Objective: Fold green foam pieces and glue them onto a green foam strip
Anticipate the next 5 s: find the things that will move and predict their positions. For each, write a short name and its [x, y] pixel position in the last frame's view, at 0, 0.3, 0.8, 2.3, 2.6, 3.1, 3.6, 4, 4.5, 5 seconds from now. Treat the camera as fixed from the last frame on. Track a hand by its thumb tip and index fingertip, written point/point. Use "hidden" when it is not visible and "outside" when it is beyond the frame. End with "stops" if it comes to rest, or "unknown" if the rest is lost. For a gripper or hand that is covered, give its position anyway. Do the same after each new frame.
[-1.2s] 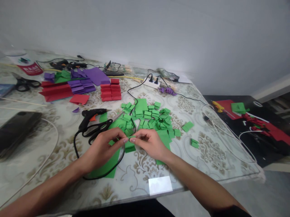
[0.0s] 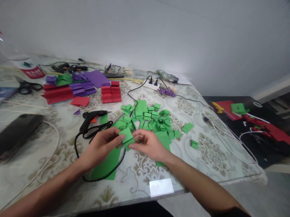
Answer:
left hand: [126, 136]/[121, 142] [128, 143]/[123, 146] [126, 143]/[128, 133] [124, 139]/[125, 128] [124, 141]/[125, 130] [124, 143]/[127, 131] [123, 145]/[126, 134] [124, 146]/[125, 136] [123, 145]/[125, 136] [122, 147]/[128, 139]
right hand: [127, 148]/[131, 138] [130, 140]/[132, 134] [129, 144]/[129, 131] [130, 144]/[133, 127] [130, 147]/[127, 136] [128, 150]/[134, 143] [129, 149]/[133, 142] [131, 147]/[131, 142] [133, 145]/[130, 142] [133, 146]/[132, 144]

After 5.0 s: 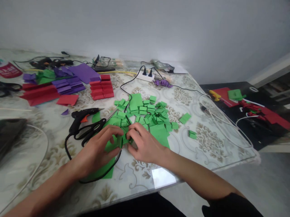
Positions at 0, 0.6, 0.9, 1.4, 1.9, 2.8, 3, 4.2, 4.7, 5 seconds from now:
folded green foam piece: [123, 139] [123, 137] [123, 136] [122, 134] [122, 132] [122, 132] [122, 132] [119, 131] [120, 134] [121, 134]
left hand: [117, 145]/[122, 137] [115, 142]/[120, 134] [117, 143]/[121, 136] [118, 140]/[118, 131] [117, 140]/[114, 127] [116, 139]/[115, 129] [115, 139]/[116, 128] [115, 137]/[111, 129] [117, 141]/[117, 130] [119, 145]/[120, 129]
right hand: [129, 143]/[127, 141] [124, 144]/[124, 139] [127, 141]/[125, 137] [130, 139]/[125, 136] [132, 138]/[130, 135] [132, 132]/[128, 131] [132, 134]/[128, 129] [126, 144]/[128, 128] [124, 146]/[127, 128] [125, 141]/[127, 127]

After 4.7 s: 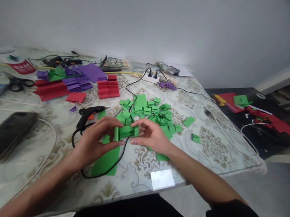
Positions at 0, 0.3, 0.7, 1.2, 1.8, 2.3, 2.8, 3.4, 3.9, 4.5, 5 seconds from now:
folded green foam piece: [126, 132] [127, 133] [128, 132] [127, 134] [127, 137] [130, 136] [128, 132] [126, 132] [128, 134] [132, 134] [132, 138]
left hand: [122, 139]/[123, 128] [124, 143]/[125, 127] [123, 144]/[124, 125] [123, 139]/[123, 128] [124, 139]/[125, 138] [124, 140]/[125, 141] [124, 136]/[120, 141] [118, 134]/[121, 134] [119, 136]/[125, 134] [118, 141]/[111, 131] [122, 143]/[120, 139]
right hand: [130, 144]/[132, 127] [130, 139]/[133, 126] [133, 134]/[134, 125] [130, 137]/[132, 130] [129, 139]/[131, 134] [127, 142]/[130, 132] [128, 140]/[133, 134] [132, 135]/[132, 125] [131, 137]/[133, 129] [134, 131]/[134, 127] [136, 136]/[134, 130]

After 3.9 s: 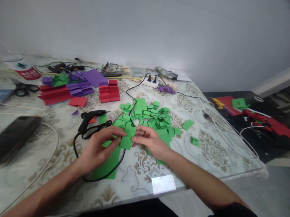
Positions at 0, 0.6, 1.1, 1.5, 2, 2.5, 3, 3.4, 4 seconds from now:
folded green foam piece: [128, 137] [132, 137] [132, 141] [131, 144] [134, 144] [134, 144] [134, 143] [130, 144] [131, 146]
left hand: [120, 139]/[125, 137] [119, 144]/[112, 134] [122, 146]/[120, 142] [124, 147]/[122, 144] [122, 142]/[121, 140] [124, 145]/[122, 143] [124, 144]/[121, 143] [118, 143]/[113, 137] [124, 141]/[121, 140]
right hand: [131, 140]/[133, 132] [134, 134]/[134, 131] [136, 139]/[134, 133] [129, 139]/[126, 137] [130, 137]/[132, 135] [130, 136]/[133, 135] [130, 135]/[133, 136] [127, 142]/[129, 139] [127, 143]/[127, 139]

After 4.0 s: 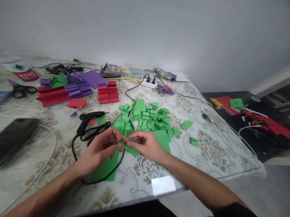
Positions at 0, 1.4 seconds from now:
left hand: [123, 143]/[120, 142] [108, 129]/[100, 138]
right hand: [126, 144]/[126, 141] [129, 137]/[129, 139]

